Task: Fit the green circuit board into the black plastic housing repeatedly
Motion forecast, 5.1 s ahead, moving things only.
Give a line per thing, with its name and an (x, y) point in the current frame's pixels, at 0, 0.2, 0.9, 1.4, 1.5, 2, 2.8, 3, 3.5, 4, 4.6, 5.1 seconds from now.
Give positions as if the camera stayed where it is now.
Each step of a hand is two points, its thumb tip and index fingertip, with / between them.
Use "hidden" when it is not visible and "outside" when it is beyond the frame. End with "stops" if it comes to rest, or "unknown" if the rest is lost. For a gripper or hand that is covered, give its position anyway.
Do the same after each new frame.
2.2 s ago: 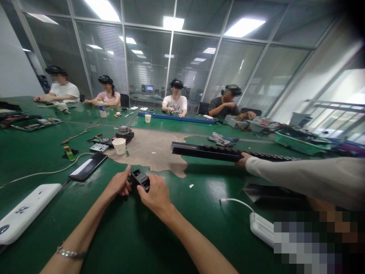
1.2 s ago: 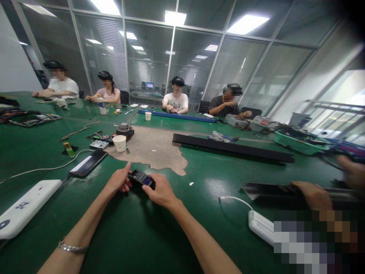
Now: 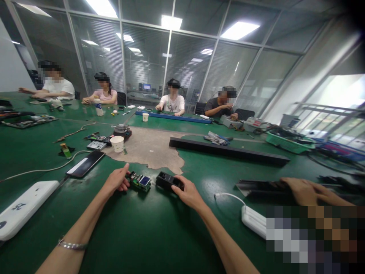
black plastic housing: (169, 183) (169, 184) (139, 174) (136, 181) (138, 181) (141, 174) (168, 180) (170, 181) (146, 173) (139, 181) (143, 172) (170, 181)
right hand: (175, 187)/(173, 178) (172, 190)/(175, 174) (140, 179)/(144, 170) (138, 187)/(144, 180) (140, 187)/(146, 182) (142, 180)/(149, 177) (170, 186)/(175, 179) (173, 185)/(175, 181) (147, 178)/(152, 177) (139, 189)/(146, 182) (145, 178)/(150, 174) (174, 189)/(176, 180)

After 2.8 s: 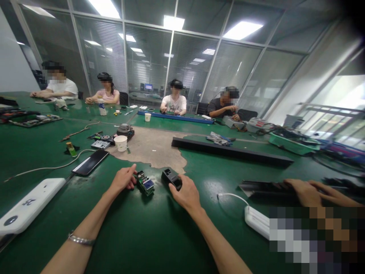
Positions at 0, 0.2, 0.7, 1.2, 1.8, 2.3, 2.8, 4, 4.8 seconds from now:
black plastic housing: (172, 179) (173, 180) (150, 171) (143, 180) (147, 170) (173, 180) (175, 181) (145, 180) (152, 181)
left hand: (137, 165)/(138, 173) (137, 165)/(138, 173) (136, 164)/(138, 173) (135, 164)/(138, 172) (136, 164)/(138, 173) (139, 167)/(139, 173) (144, 169)/(141, 177) (138, 165)/(139, 175) (142, 166)/(141, 175)
right hand: (174, 184)/(178, 178) (176, 184)/(178, 180) (151, 176)/(156, 175) (143, 187)/(150, 181) (149, 177)/(154, 173) (178, 187)/(179, 179) (178, 185)/(181, 177) (147, 186)/(152, 180) (153, 189)/(158, 183)

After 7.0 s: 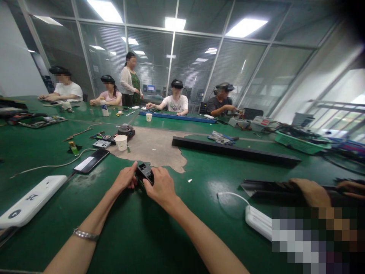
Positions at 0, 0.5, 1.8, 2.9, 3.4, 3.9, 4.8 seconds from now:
black plastic housing: (145, 174) (147, 180) (176, 182) (149, 175) (151, 179) (156, 180) (152, 178)
left hand: (138, 164)/(137, 181) (137, 164)/(139, 171) (143, 168)/(142, 173) (139, 164)/(141, 173) stops
right hand: (146, 180)/(151, 174) (147, 190)/(153, 183) (178, 186)/(182, 180) (152, 179)/(154, 169) (152, 187)/(154, 172) (155, 188)/(159, 169) (155, 186)/(158, 168)

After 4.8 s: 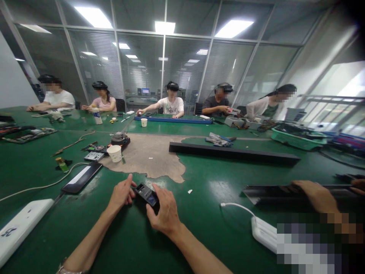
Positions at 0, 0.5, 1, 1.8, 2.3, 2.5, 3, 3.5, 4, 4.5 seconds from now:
black plastic housing: (147, 196) (152, 184) (178, 191) (175, 196) (165, 188) (152, 187) (150, 189) (147, 196) (147, 194) (149, 198)
left hand: (132, 176)/(137, 185) (130, 175)/(136, 186) (132, 176)/(137, 187) (134, 177)/(137, 186) (133, 177)/(137, 187) (133, 177)/(137, 187) (133, 176)/(137, 187) (133, 176)/(136, 186) (138, 180)/(134, 191) (141, 184)/(138, 191)
right hand: (151, 206)/(154, 185) (157, 191)/(163, 174) (182, 197)/(187, 182) (180, 203)/(181, 184) (169, 195)/(174, 178) (156, 197)/(160, 177) (153, 197)/(157, 180) (151, 206)/(153, 185) (152, 204)/(152, 186) (152, 208)/(152, 188)

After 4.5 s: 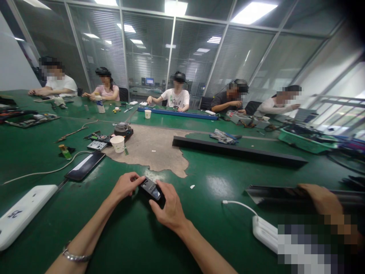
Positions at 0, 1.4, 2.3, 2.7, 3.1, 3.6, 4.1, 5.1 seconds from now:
black plastic housing: (152, 191) (178, 187) (155, 181) (147, 186) (147, 191) (148, 189) (170, 173) (176, 185)
left hand: (144, 177)/(141, 183) (136, 169)/(139, 178) stops
right hand: (155, 201)/(156, 182) (181, 194)/(182, 179) (158, 192)/(163, 175) (148, 195)/(151, 179) (147, 204)/(153, 182) (151, 200)/(154, 180) (173, 182)/(176, 169) (179, 190)/(182, 176)

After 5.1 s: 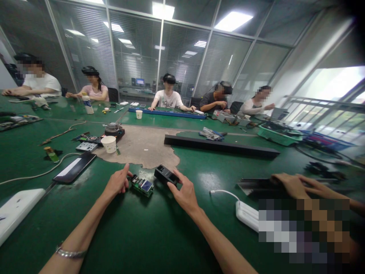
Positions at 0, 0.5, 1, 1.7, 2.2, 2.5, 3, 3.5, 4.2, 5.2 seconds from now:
black plastic housing: (168, 178) (142, 178) (141, 185) (169, 172) (168, 178) (162, 170) (140, 181) (139, 185) (165, 169) (160, 171)
right hand: (171, 183)/(173, 170) (145, 186)/(148, 169) (143, 196)/(147, 175) (173, 176)/(173, 163) (175, 186)/(173, 168) (165, 176)/(168, 161) (144, 188)/(145, 169) (143, 194)/(144, 178) (169, 174)/(171, 163) (163, 179)/(163, 166)

